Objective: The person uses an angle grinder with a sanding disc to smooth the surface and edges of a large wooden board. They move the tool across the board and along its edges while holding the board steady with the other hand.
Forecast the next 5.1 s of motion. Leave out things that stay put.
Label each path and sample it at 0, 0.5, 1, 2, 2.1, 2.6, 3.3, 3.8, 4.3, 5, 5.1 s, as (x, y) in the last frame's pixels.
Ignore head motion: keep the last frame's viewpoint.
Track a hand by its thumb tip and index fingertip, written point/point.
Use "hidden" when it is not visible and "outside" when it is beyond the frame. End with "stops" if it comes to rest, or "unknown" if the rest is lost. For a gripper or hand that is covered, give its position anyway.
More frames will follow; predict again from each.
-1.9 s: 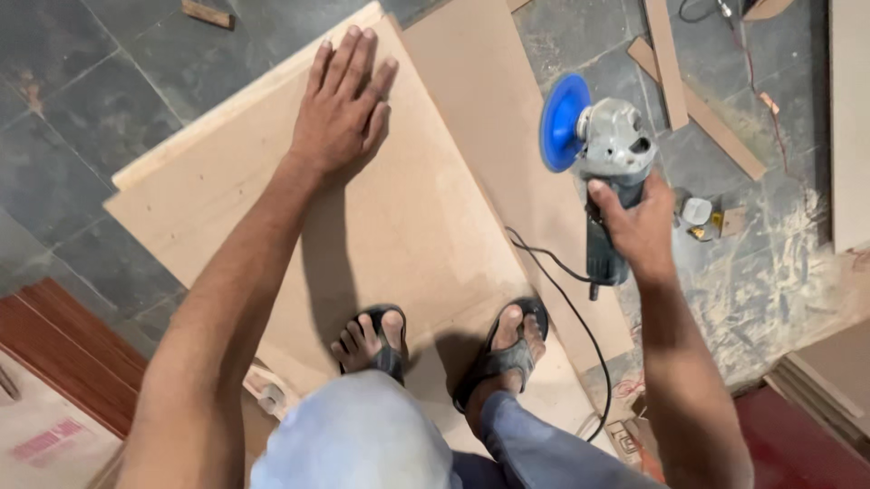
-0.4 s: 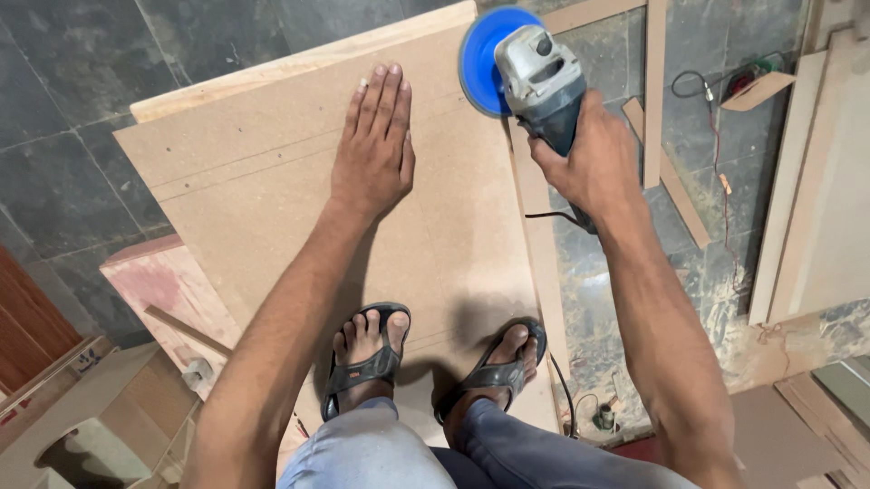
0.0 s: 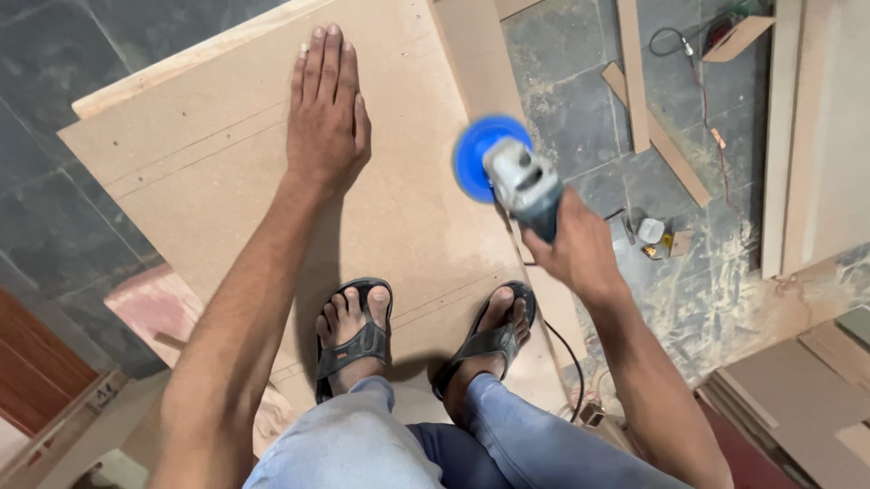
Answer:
angle grinder with blue sanding disc: (525, 187) (684, 220) (763, 277) (628, 196) (613, 195) (529, 216) (468, 49) (503, 149) (541, 202) (456, 62) (446, 49)
left hand: (360, 99)/(351, 44) (494, 192)/(520, 153) (419, 190)/(445, 148) (400, 132)/(404, 80) (392, 124)/(393, 70) (343, 100)/(335, 40) (342, 109)/(336, 54) (344, 109)/(340, 54) (418, 162)/(434, 117) (334, 119)/(332, 66) (334, 121)/(332, 69)
right hand: (528, 228)/(563, 195) (653, 249)/(684, 226) (729, 284)/(743, 273) (608, 217)/(626, 194) (587, 227)/(614, 199) (539, 253)/(564, 216) (470, 100)/(510, 60) (506, 193)/(542, 158) (533, 242)/(569, 216) (462, 116)/(496, 80) (455, 101)/(490, 65)

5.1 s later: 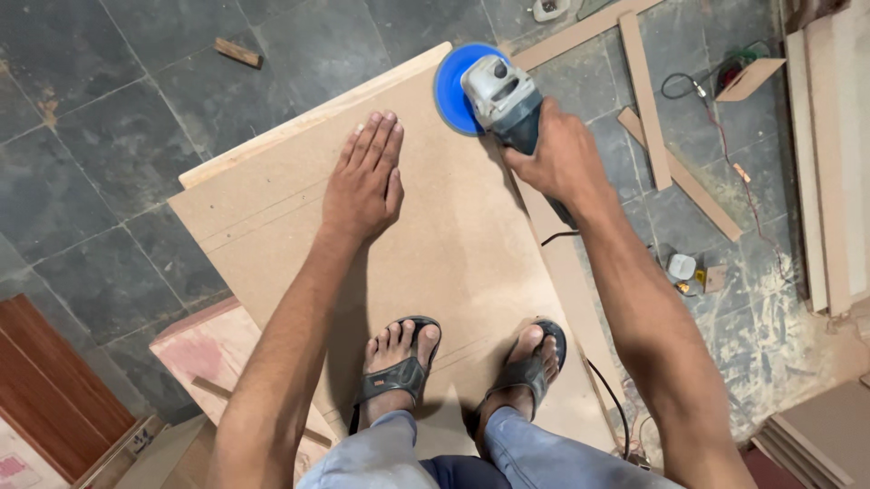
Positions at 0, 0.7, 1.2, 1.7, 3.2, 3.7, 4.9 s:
angle grinder with blue sanding disc: (504, 103) (562, 253) (711, 342) hidden outside outside outside
left hand: (395, 171)/(396, 123) (405, 158)/(414, 108) (405, 187)/(430, 147) (401, 210)/(414, 166) (538, 284)/(564, 276) (558, 313)/(586, 309) (505, 383)/(514, 386)
right hand: (511, 152)/(545, 118) (565, 288)/(599, 260) (685, 343)/(695, 335) (689, 455)/(698, 453) outside outside outside

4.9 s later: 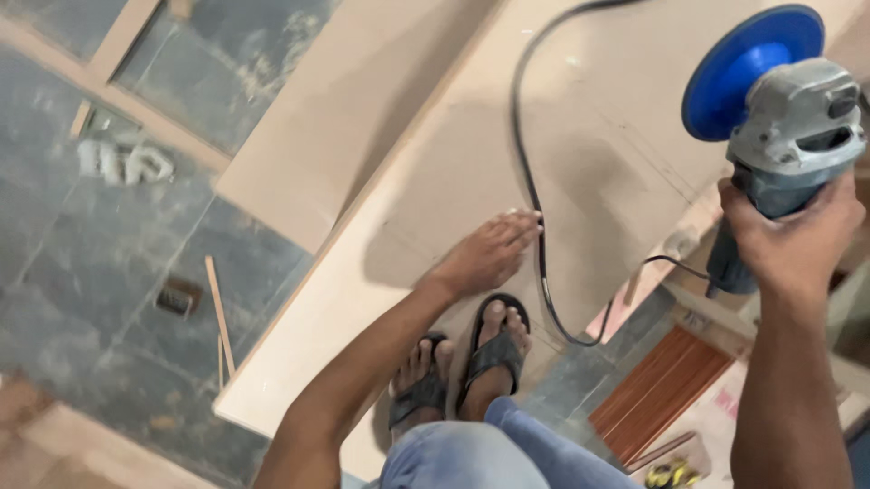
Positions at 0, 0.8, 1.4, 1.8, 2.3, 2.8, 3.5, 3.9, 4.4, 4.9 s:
angle grinder with blue sanding disc: (782, 156) (317, 289) (408, 192) (461, 126) (449, 147) (442, 157) (487, 122) (414, 219) (489, 120) (407, 205)
left hand: (517, 260)/(533, 229) (263, 381)/(224, 360) (316, 325)/(281, 297) (377, 264)/(356, 222) (363, 270)/(344, 233) (343, 291)/(320, 255) (368, 246)/(349, 210) (327, 265)/(305, 233) (327, 264)/(309, 233) (321, 263)/(302, 231)
right hand: (726, 193)/(780, 163) (348, 318)/(340, 277) (432, 236)/(448, 190) (474, 171)/(495, 125) (477, 195)/(491, 144) (470, 201)/(488, 153) (499, 170)/(525, 126) (447, 251)/(457, 206) (505, 167)/(532, 125) (439, 238)/(451, 195)

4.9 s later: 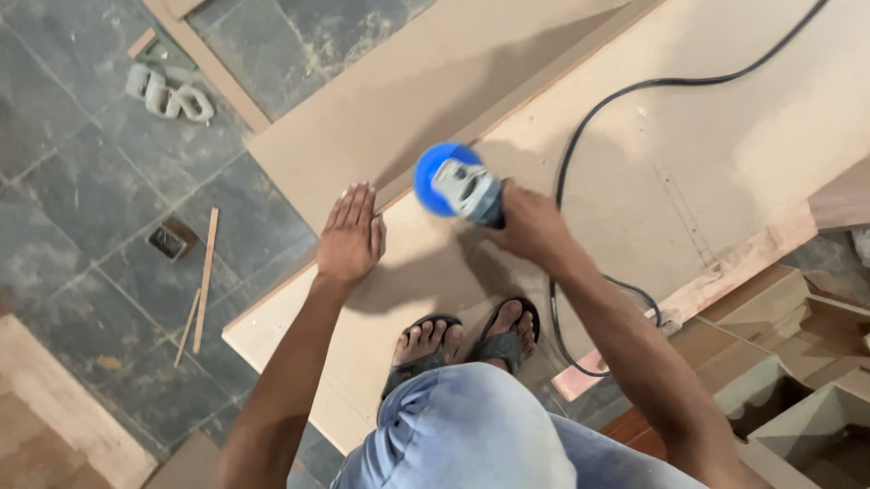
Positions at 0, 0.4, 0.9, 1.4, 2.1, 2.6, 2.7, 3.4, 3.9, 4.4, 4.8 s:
angle grinder with blue sanding disc: (469, 193) (524, 156) (528, 175) (481, 206) (533, 157) (519, 174) (542, 159) (474, 202) (553, 142) (479, 204) (589, 140)
left hand: (375, 220)/(368, 188) (379, 216)/(373, 185) (397, 216)/(390, 185) (389, 211)/(384, 179) (389, 212)/(383, 180) (389, 213)/(383, 179) (390, 214)/(386, 181) (389, 209)/(382, 178) stops
right hand: (487, 229)/(508, 196) (533, 198)/(559, 168) (531, 216)/(558, 186) (501, 243)/(523, 210) (537, 201)/(564, 170) (529, 218)/(554, 183) (547, 203)/(576, 170) (498, 240)/(517, 204) (553, 186)/(588, 158) (503, 244)/(526, 205) (574, 167)/(592, 150)

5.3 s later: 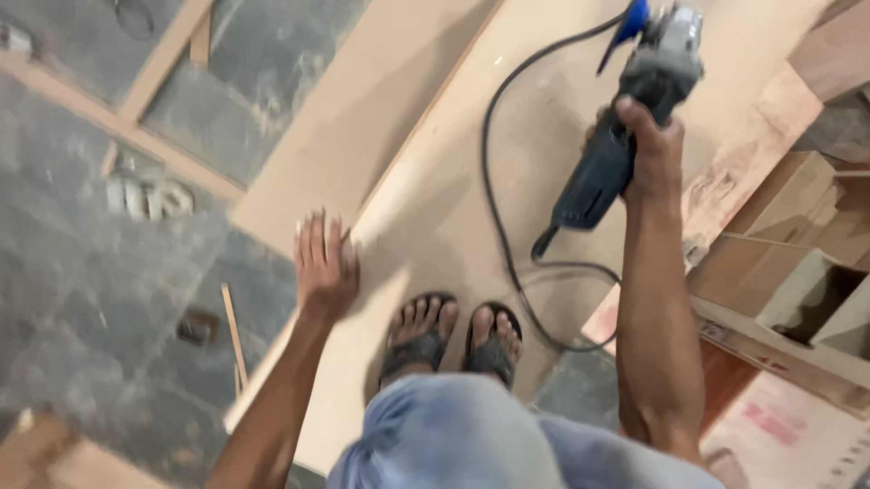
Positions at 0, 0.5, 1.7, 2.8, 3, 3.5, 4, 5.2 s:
angle grinder with blue sanding disc: (636, 115) (744, 229) (593, 116) (529, 97) (548, 64) (491, 131) (530, 93) (486, 137)
left hand: (357, 255)/(339, 219) (548, 181)/(564, 142) (431, 199)/(415, 155) (397, 152)/(381, 151) (284, 94)/(276, 102) (438, 219)/(395, 202) (442, 221)/(399, 202) (442, 221)/(403, 196)
right hand: (623, 103)/(617, 100) (743, 221)/(731, 212) (573, 129)/(589, 111) (554, 133)/(574, 86) (563, 113)/(589, 65) (526, 168)/(537, 122) (553, 134)/(572, 83) (522, 166)/(532, 119)

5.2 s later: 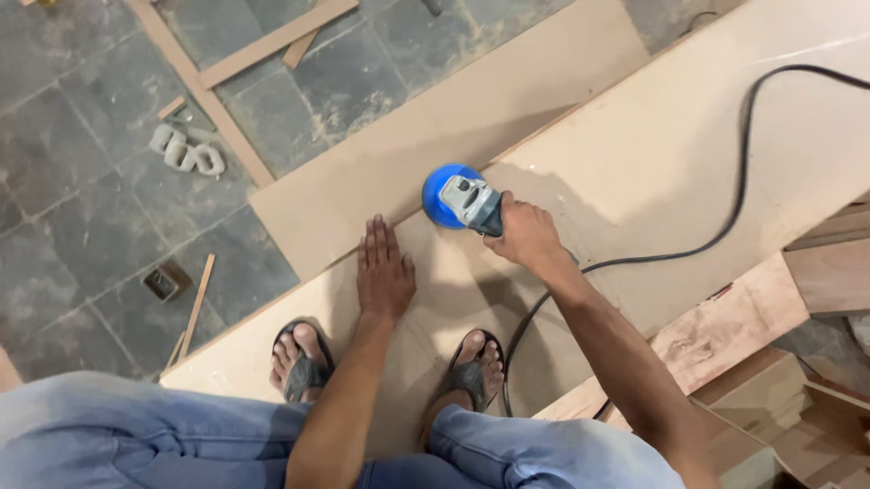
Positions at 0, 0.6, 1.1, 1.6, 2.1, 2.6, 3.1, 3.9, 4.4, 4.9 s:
angle grinder with blue sanding disc: (472, 205) (553, 163) (519, 180) (574, 159) (646, 129) (621, 139) (563, 170) (616, 145) (530, 185) (610, 144)
left hand: (408, 258)/(384, 224) (411, 263)/(390, 228) (413, 261)/(394, 226) (448, 247)/(431, 212) (461, 250)/(444, 211) (456, 257)/(438, 218) (455, 254)/(438, 214) (455, 254)/(435, 214) (440, 253)/(415, 216) (437, 253)/(413, 216)
right hand: (491, 240)/(512, 206) (552, 204)/(586, 177) (529, 221)/(554, 185) (577, 197)/(611, 162) (639, 166)/(680, 141) (618, 175)/(655, 148) (571, 208)/(602, 171) (612, 179)/(650, 149) (543, 222)/(571, 182) (606, 181)/(647, 150)

